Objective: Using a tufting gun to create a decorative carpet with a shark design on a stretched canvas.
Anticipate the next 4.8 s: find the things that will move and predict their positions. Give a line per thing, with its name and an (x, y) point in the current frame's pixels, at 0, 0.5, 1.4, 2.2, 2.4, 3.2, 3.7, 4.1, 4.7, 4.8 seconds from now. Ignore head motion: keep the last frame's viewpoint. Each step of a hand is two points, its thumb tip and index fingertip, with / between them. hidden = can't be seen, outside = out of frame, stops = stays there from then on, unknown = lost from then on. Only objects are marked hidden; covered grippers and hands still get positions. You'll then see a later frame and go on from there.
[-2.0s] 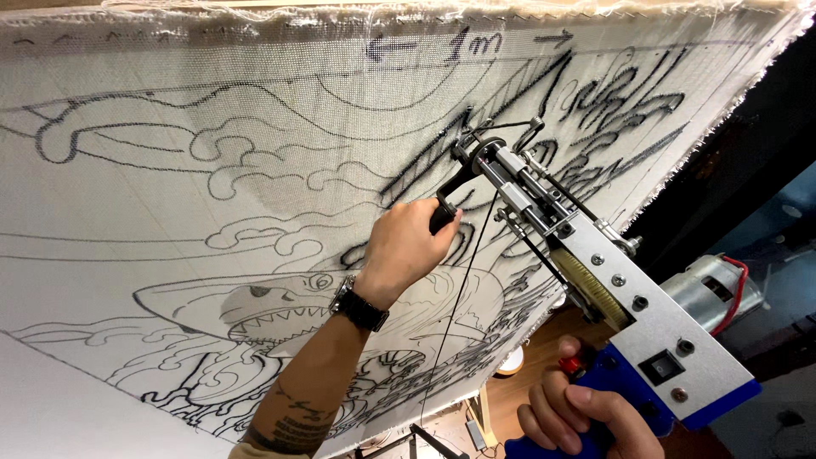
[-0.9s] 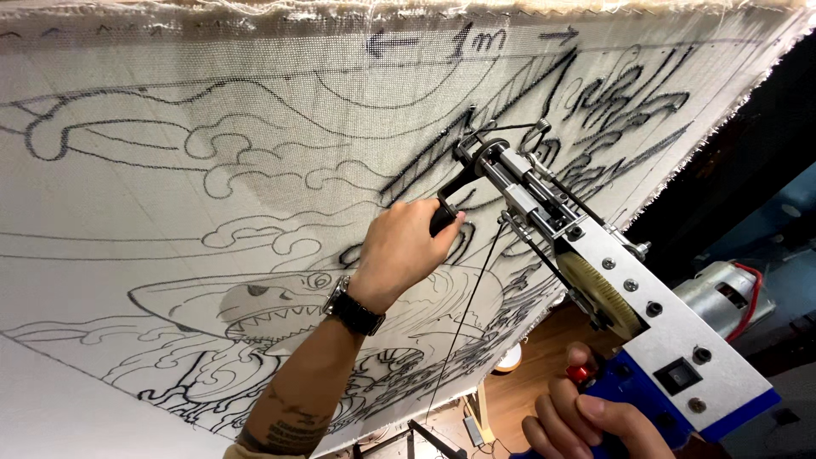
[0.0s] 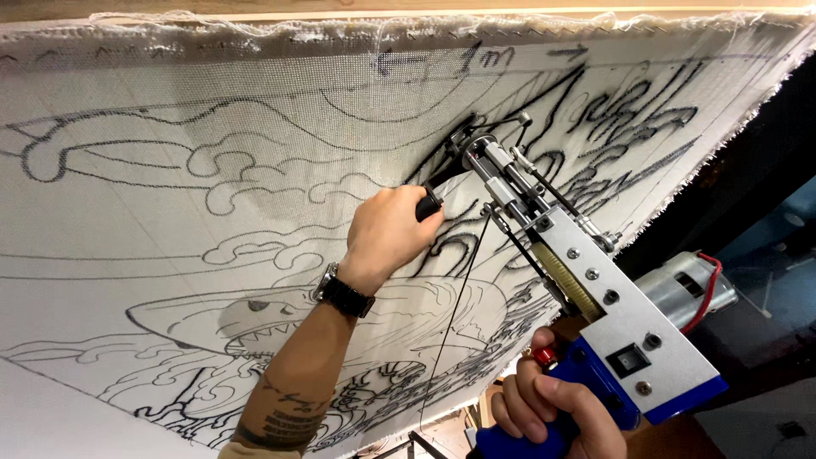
blue and silver tufting gun: (583, 273) (591, 276) (633, 327) (614, 295) (605, 282) (590, 259) (604, 255) (611, 248) (628, 241) (630, 241)
left hand: (437, 210)/(419, 229) (444, 210)/(426, 227) (485, 242)/(460, 270) (466, 227)/(445, 250) (459, 221)/(438, 240) (451, 209)/(432, 227) (457, 203)/(438, 221) (466, 194)/(443, 211) (476, 184)/(455, 202) (477, 184)/(456, 200)
right hand: (544, 379)/(532, 346) (560, 379)/(533, 335) (648, 431)/(590, 393) (595, 420)/(563, 368) (582, 404)/(555, 353) (577, 366)/(550, 329) (584, 360)/(561, 327) (588, 358)/(567, 323) (605, 348)/(580, 317) (607, 350)/(583, 315)

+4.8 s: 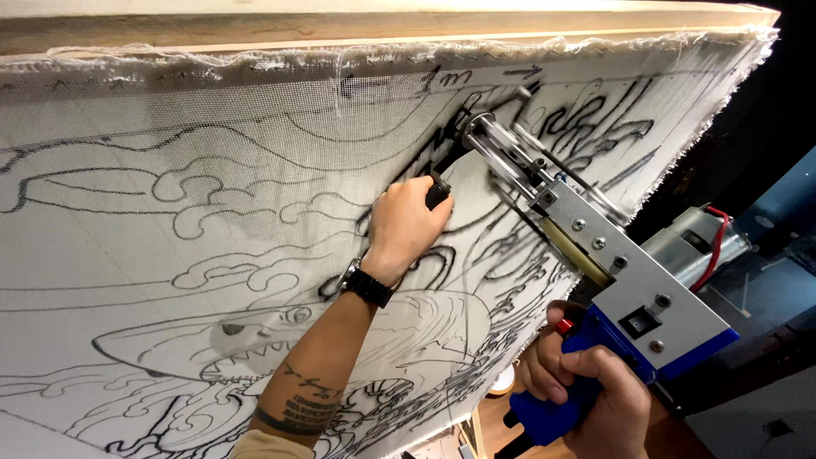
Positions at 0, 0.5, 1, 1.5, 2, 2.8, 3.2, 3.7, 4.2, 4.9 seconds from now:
blue and silver tufting gun: (590, 247) (607, 240) (621, 235) (632, 234) (692, 296) (504, 314) (473, 307) (503, 287) (513, 282) (519, 301)
left hand: (447, 197)/(427, 214) (457, 188)/(439, 204) (469, 179)/(450, 195) (477, 175)/(458, 193) (556, 226)/(547, 219) (415, 324)/(404, 316) (393, 353)/(396, 349) (447, 337)/(445, 331) (460, 334)/(454, 333) (459, 337)/(426, 322)
right hand: (573, 355)/(549, 322) (583, 350)/(563, 317) (593, 348)/(572, 310) (604, 341)/(581, 307) (675, 421)/(641, 359) (554, 358)/(550, 327) (522, 334)/(519, 327) (537, 311)/(532, 305) (545, 305)/(533, 297) (548, 330)/(541, 327)

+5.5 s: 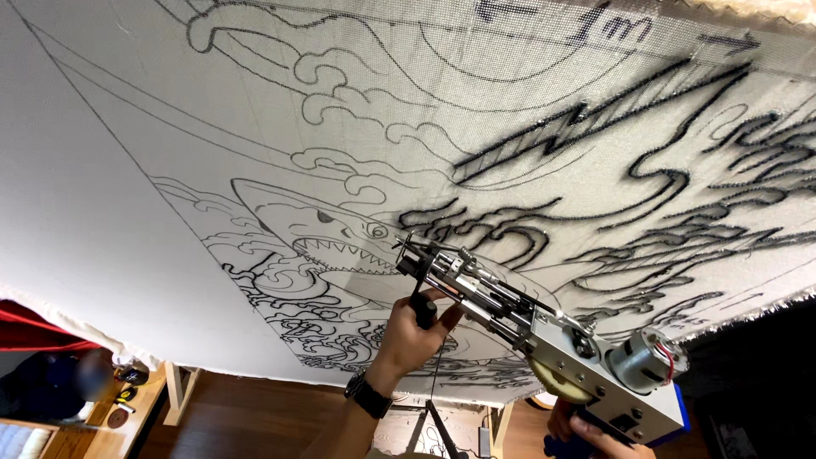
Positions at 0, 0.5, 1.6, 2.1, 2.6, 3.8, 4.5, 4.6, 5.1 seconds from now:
blue and silver tufting gun: (555, 347) (550, 358) (480, 367) (464, 359) (413, 358) (357, 359) (358, 337) (360, 335) (352, 325)
left hand: (460, 316)/(450, 310) (461, 310)/(457, 298) (423, 292)/(415, 299) (408, 298)/(399, 322) (369, 287)/(343, 301) (339, 271)/(314, 281) (341, 256)/(314, 266) (342, 255)/(315, 264) (342, 249)/(316, 260)
right hand: (575, 416)/(557, 394) (569, 434)/(546, 413) unknown

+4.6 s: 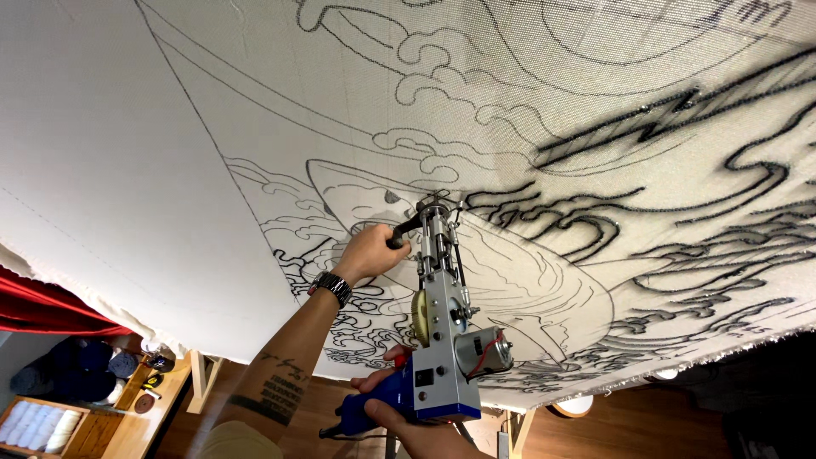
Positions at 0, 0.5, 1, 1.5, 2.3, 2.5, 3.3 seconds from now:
blue and silver tufting gun: (441, 325) (428, 316) (449, 314) (440, 309) (445, 301) (448, 300) (452, 308)
left hand: (411, 246)/(387, 254) (411, 240)/(387, 250) (415, 233)/(390, 240) (407, 224)/(381, 229) (417, 222)/(394, 229) (422, 221)/(395, 226) (434, 221)/(415, 234)
right hand: (368, 399)/(385, 357) (364, 396)/(383, 351) (373, 371)/(392, 338) (352, 363)/(372, 330) (369, 358)/(379, 337) (372, 357)/(387, 332) (390, 369)/(406, 328)

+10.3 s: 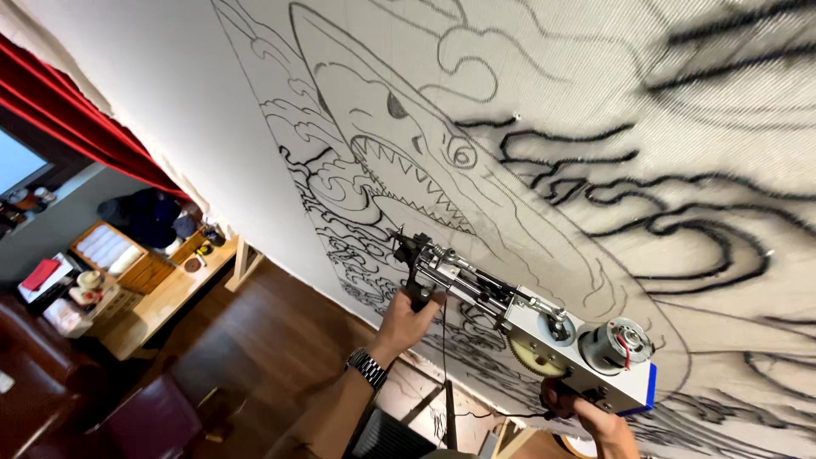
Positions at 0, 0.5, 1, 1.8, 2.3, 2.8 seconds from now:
blue and silver tufting gun: (535, 331) (509, 309) (481, 303) (469, 295) (452, 314) (461, 349)
left hand: (446, 298)/(425, 321) (426, 290)/(407, 317) (398, 297)/(382, 326) (368, 361)/(365, 365) unknown
right hand: (575, 411)/(571, 404) (520, 356)/(523, 339) (510, 340)/(515, 324) (475, 328)/(476, 314) (458, 346)/(465, 322) (471, 384)/(474, 372)

